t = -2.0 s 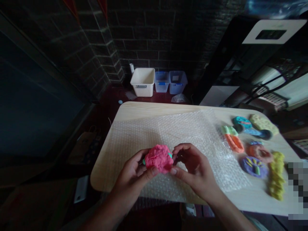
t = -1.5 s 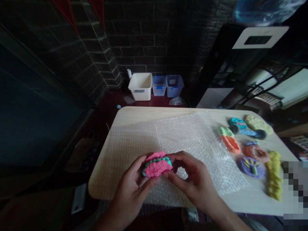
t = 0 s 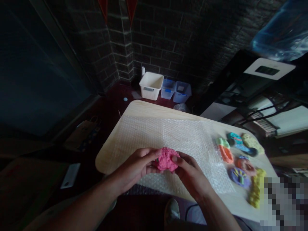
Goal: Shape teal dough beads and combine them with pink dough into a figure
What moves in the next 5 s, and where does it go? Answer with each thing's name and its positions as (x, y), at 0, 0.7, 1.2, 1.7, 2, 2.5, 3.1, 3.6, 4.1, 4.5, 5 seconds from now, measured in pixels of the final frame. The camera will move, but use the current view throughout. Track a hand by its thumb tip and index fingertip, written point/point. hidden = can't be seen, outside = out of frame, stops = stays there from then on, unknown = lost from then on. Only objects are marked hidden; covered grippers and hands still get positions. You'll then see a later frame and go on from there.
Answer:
pink dough figure with teal beads: (167, 160) (163, 189) (178, 194) (192, 187) (193, 184) (189, 182) (184, 176) (184, 176) (182, 173) (181, 173) (179, 172)
left hand: (163, 150)/(168, 156) (165, 204)/(171, 170) (177, 205)/(180, 178) (190, 195)/(197, 176) (189, 190)/(196, 172) (189, 188)/(193, 172) (188, 181)/(187, 168) (190, 188)/(183, 166) (185, 181)/(181, 166) stops
right hand: (172, 157)/(168, 158) (162, 206)/(165, 175) (180, 211)/(181, 180) (196, 201)/(197, 173) (194, 196)/(198, 168) (190, 194)/(194, 170) (186, 186)/(187, 165) (185, 185)/(183, 168) (181, 186)/(181, 167) stops

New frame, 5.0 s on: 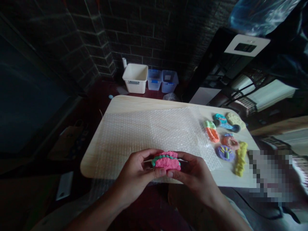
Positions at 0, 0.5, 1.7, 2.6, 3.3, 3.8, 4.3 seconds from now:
left hand: (172, 170)/(168, 156) (171, 167)/(171, 153) (168, 164)/(167, 153) (169, 166)/(170, 156) (170, 162)/(168, 151) (171, 164)/(170, 150) (171, 163)/(168, 148)
right hand: (168, 176)/(167, 157) (169, 172)/(168, 154) (168, 173)/(171, 154) (168, 175)/(170, 157) (169, 174)/(171, 151) (172, 171)/(174, 152) (173, 173)/(176, 149)

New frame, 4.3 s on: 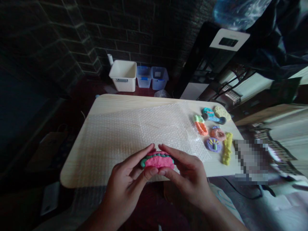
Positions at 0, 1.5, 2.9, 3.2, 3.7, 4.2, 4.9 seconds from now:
left hand: (156, 162)/(155, 146) (156, 165)/(156, 147) (154, 169)/(162, 157) (155, 169)/(161, 156) (159, 166)/(157, 153) (157, 165)/(159, 152) (158, 162)/(157, 150)
right hand: (159, 172)/(162, 146) (160, 171)/(162, 146) (161, 174)/(159, 152) (161, 174)/(160, 149) (161, 170)/(161, 150) (160, 171)/(158, 155) (159, 169)/(158, 152)

